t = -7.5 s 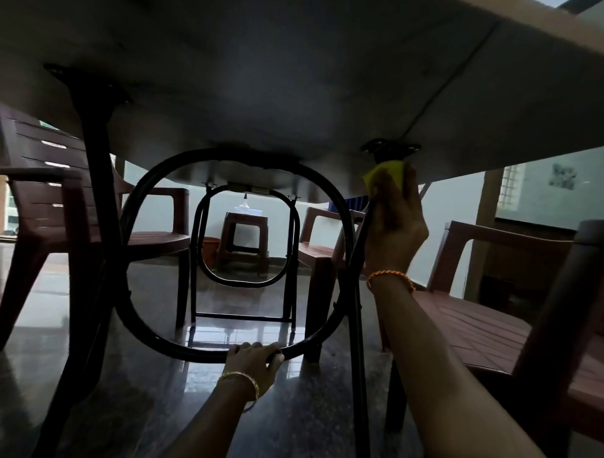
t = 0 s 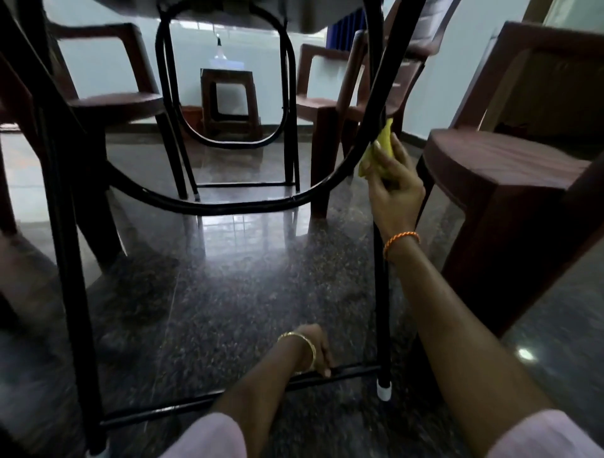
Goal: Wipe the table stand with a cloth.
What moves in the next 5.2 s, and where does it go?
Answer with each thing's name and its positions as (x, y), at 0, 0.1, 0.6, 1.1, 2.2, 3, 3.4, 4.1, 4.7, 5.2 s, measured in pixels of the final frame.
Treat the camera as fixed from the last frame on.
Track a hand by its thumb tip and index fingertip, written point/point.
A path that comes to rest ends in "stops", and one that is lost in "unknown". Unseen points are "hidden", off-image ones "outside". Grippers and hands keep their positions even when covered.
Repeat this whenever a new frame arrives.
yellow cleaning cloth: (379, 148) (379, 156) (384, 310) (382, 360) (308, 362) (101, 410) (115, 248) (40, 141) (68, 361) (88, 435)
left hand: (326, 372)/(324, 362) (322, 370)/(318, 363) (327, 373)/(327, 363) (326, 370)/(325, 361) (222, 383)/(208, 402) (12, 433)/(32, 395) (74, 270)/(78, 277) (63, 273)/(62, 289) (37, 360)/(68, 369) (53, 396)/(96, 408)
right hand: (368, 164)/(378, 141) (367, 175)/(377, 153) (372, 324)/(377, 311) (376, 379)/(386, 360) (287, 395)/(294, 355) (96, 424)/(95, 409) (115, 242)/(124, 230) (23, 165)/(39, 136) (48, 394)/(60, 380) outside/(83, 434)

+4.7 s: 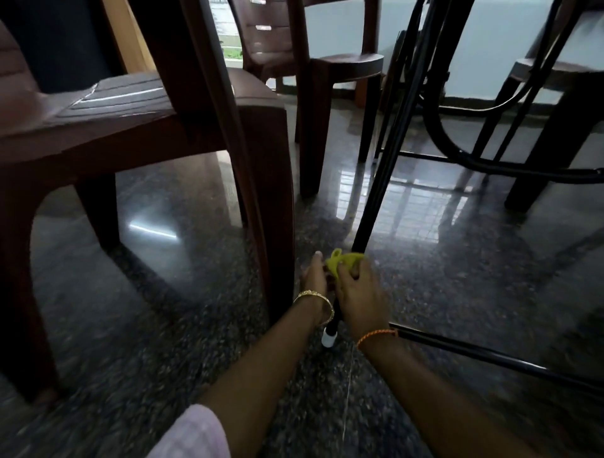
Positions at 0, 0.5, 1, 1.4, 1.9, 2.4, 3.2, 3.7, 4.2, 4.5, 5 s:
yellow cleaning cloth: (344, 262) (331, 320) (344, 386) outside hidden hidden outside outside outside outside outside
left hand: (320, 253)/(339, 267) (315, 283)/(329, 304) (293, 340)/(316, 360) outside unknown
right hand: (332, 279)/(335, 273) (326, 335)/(326, 318) (340, 369)/(332, 380) (296, 456)/outside unknown

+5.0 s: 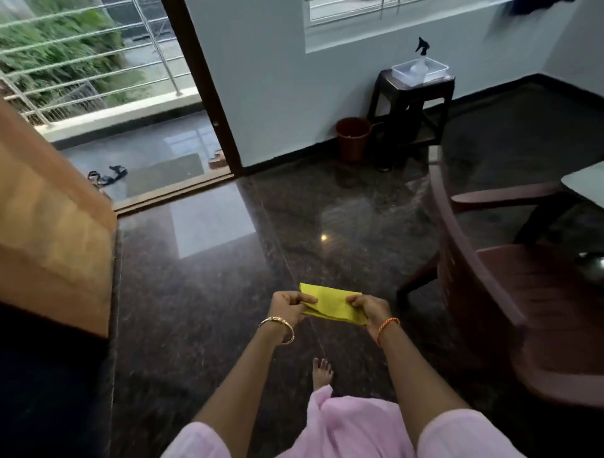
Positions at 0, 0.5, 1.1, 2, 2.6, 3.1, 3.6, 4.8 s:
yellow cleaning cloth: (332, 304) (319, 191) (373, 139) (532, 104) (589, 124) (575, 157) (570, 239) outside
left hand: (300, 313)/(312, 306) (303, 185)/(309, 185) (366, 129)/(371, 124) (531, 97)/(532, 99) (597, 116)/outside (602, 147)/(603, 156) outside outside
right hand: (352, 308)/(347, 300) (330, 202)/(327, 198) (381, 148)/(380, 148) (532, 113)/(540, 110) (599, 128)/(593, 123) (584, 154)/(580, 164) (576, 239)/(577, 247) outside

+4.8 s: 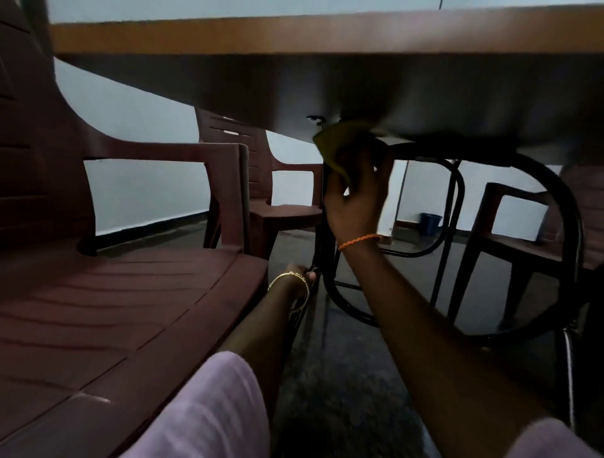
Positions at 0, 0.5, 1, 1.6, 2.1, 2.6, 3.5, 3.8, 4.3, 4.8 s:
yellow cleaning cloth: (342, 144) (339, 231) (336, 291) (502, 328) outside outside (529, 313) (451, 330) (357, 295) (403, 193)

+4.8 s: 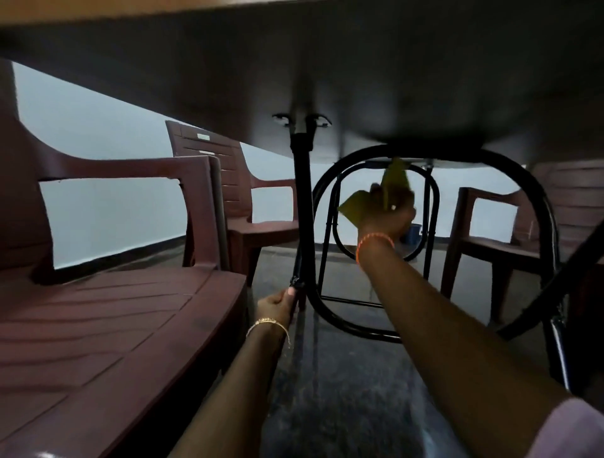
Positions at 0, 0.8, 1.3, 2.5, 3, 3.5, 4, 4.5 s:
yellow cleaning cloth: (379, 195) (319, 273) (315, 275) (394, 155) (454, 159) (505, 216) (565, 283) hidden
left hand: (290, 289)/(296, 298) (293, 293)/(295, 292) (292, 302)/(294, 291) (393, 331)/(384, 321) (386, 349)/(378, 318) (379, 357)/(379, 317) (377, 365)/(378, 318) (390, 385)/(387, 335)
right hand: (383, 188)/(383, 187) (315, 259)/(305, 253) (311, 268)/(309, 254) (401, 174)/(379, 156) (462, 182)/(446, 156) (537, 232)/(541, 231) (496, 302)/(495, 288) (496, 325)/(483, 299)

